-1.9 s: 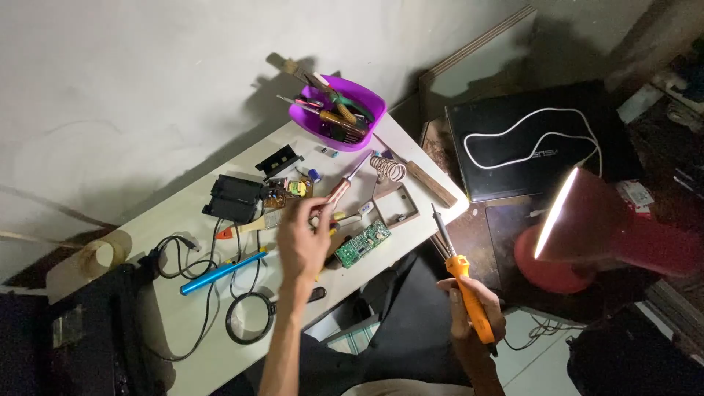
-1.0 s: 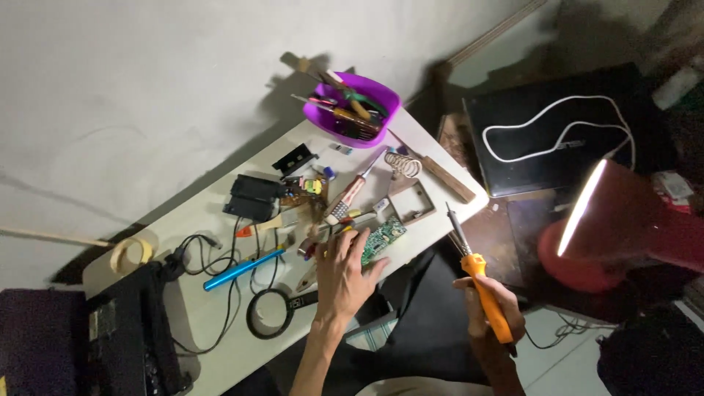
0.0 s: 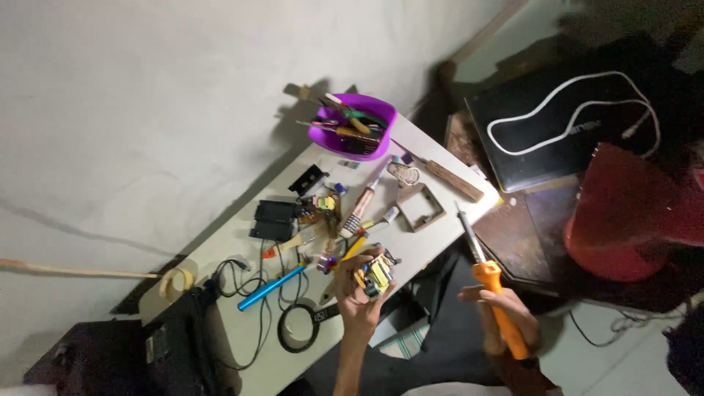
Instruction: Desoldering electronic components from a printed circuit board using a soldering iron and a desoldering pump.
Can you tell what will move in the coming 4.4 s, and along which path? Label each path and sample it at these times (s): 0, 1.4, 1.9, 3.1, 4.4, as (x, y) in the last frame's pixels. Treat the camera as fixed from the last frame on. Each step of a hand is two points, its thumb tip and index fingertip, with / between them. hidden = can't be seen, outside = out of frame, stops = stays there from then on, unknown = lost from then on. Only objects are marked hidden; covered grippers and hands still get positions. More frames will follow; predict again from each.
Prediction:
orange soldering iron: (491, 282) (486, 314) (483, 307) (500, 286) (502, 285)
green circuit board: (375, 274) (391, 261) (390, 258) (386, 250) (385, 261)
left hand: (392, 284)/(371, 261) (408, 255)/(380, 252) (405, 254)/(374, 252) (400, 265)/(379, 245) (393, 273)/(375, 251)
right hand: (484, 305)/(484, 297) (471, 348)/(458, 321) (472, 335)/(454, 313) (488, 318)/(483, 313) (493, 311)/(484, 308)

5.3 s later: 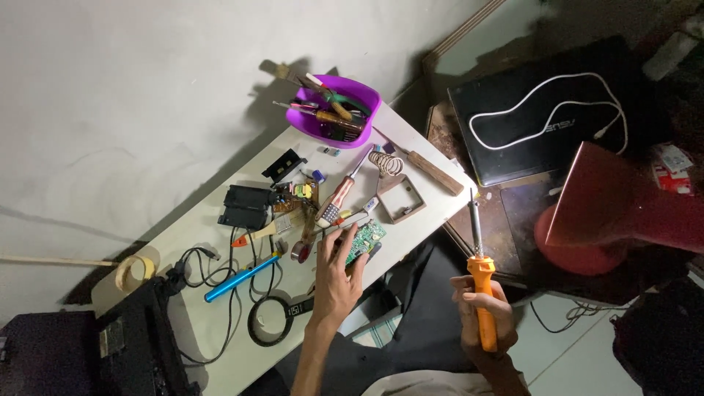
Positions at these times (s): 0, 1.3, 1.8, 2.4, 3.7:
orange soldering iron: (482, 273) (477, 277) (479, 276) (476, 274) (435, 287)
purple solder wire spool: (301, 251) (301, 251) (301, 251) (303, 251) (392, 318)
left hand: (365, 255)/(356, 225) (362, 260)/(348, 224) (288, 247)/(287, 231) (313, 261)/(297, 245) (400, 313)/(404, 300)
right hand: (466, 303)/(466, 298) (465, 302)/(464, 299) (466, 303)/(468, 296) (465, 299)/(466, 294) (415, 313)/(429, 312)

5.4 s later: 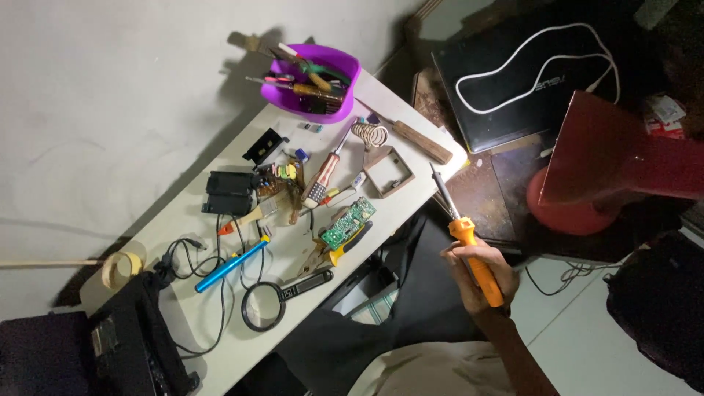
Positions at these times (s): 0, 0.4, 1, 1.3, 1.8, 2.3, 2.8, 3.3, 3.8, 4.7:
orange soldering iron: (466, 239) (457, 236) (459, 242) (461, 245) (460, 243) (461, 243) (462, 242) (458, 242) (445, 243) (453, 245)
purple solder wire spool: hidden hidden (328, 244) (339, 237) (334, 233) (330, 229) (323, 223) (318, 220) (325, 218) (311, 232)
right hand: (447, 254)/(448, 251) (445, 251)/(451, 234) (471, 250)/(460, 229) (472, 249)/(461, 234) (472, 248)/(461, 233) (474, 243)/(464, 231) (476, 241)/(465, 229) (471, 242)/(460, 230) (456, 245)/(447, 230) (465, 247)/(455, 232)

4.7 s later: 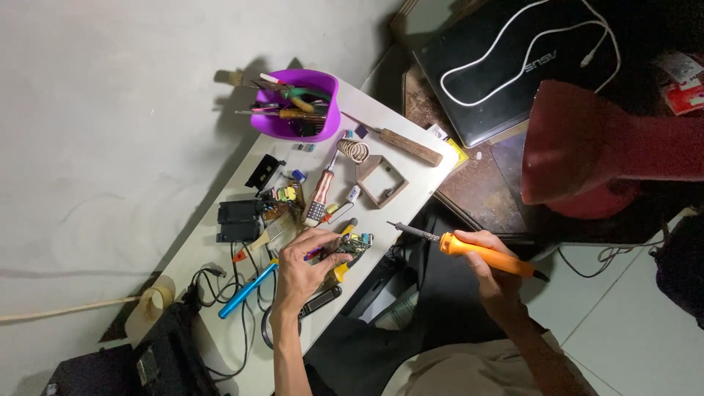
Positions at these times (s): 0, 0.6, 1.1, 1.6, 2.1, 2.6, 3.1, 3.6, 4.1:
orange soldering iron: (460, 247) (459, 246) (452, 245) (439, 248) stops
green circuit board: (350, 243) (349, 238) (352, 232) (358, 226) stops
purple solder wire spool: (313, 254) (316, 247) (326, 242) (337, 237) (344, 239) stops
left hand: (353, 256)/(344, 239) (354, 246)/(346, 232) (358, 240)/(342, 227) (345, 229)/(349, 228) (358, 230)/(354, 231) stops
right hand: (472, 248)/(461, 233) (470, 247)/(460, 233) (460, 249)/(452, 232) (447, 254)/(441, 237) (443, 254)/(437, 237) stops

